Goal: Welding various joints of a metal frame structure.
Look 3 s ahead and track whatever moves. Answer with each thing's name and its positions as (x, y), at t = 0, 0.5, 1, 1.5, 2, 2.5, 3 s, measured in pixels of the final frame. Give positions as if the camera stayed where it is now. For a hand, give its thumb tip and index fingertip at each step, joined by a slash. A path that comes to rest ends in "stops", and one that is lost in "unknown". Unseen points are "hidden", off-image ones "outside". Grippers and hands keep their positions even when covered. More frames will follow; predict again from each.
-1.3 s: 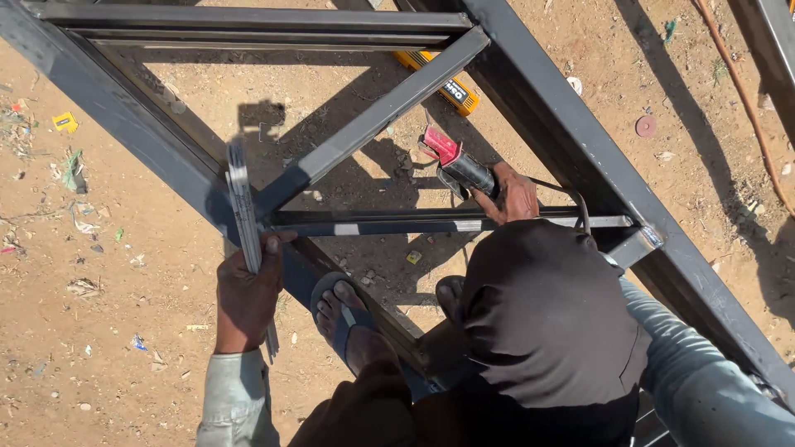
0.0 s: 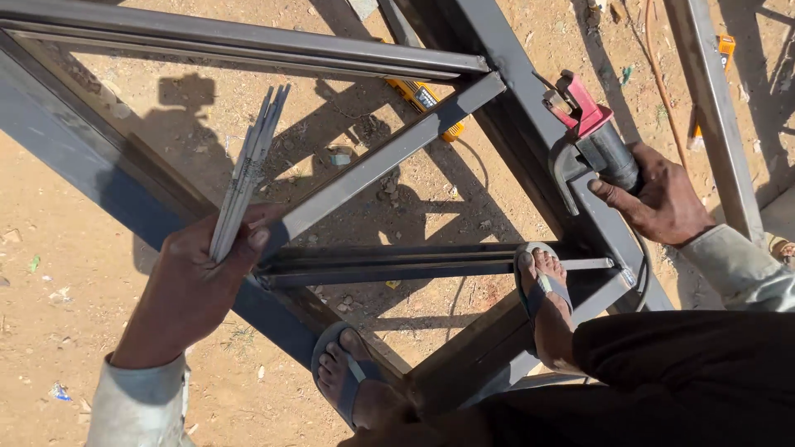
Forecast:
bundle of grey welding rods: (238, 199) (303, 224) (357, 246) (402, 264) (408, 265) stops
red and black electrode holder with cable: (600, 140) (561, 145) (543, 206) (443, 201) (452, 189) (445, 192) (448, 195)
left hand: (268, 233)/(279, 211) (86, 338)/(68, 304) (313, 298)/(276, 283) (431, 267)/(424, 229) (430, 259)/(427, 231) (433, 259)/(432, 236) (429, 254)/(436, 261)
right hand: (598, 189)/(620, 171) (569, 164)/(565, 169) (548, 223)/(545, 205) (461, 264)/(467, 209) (462, 265)/(449, 218) (456, 265)/(440, 215) (462, 264)/(446, 219)

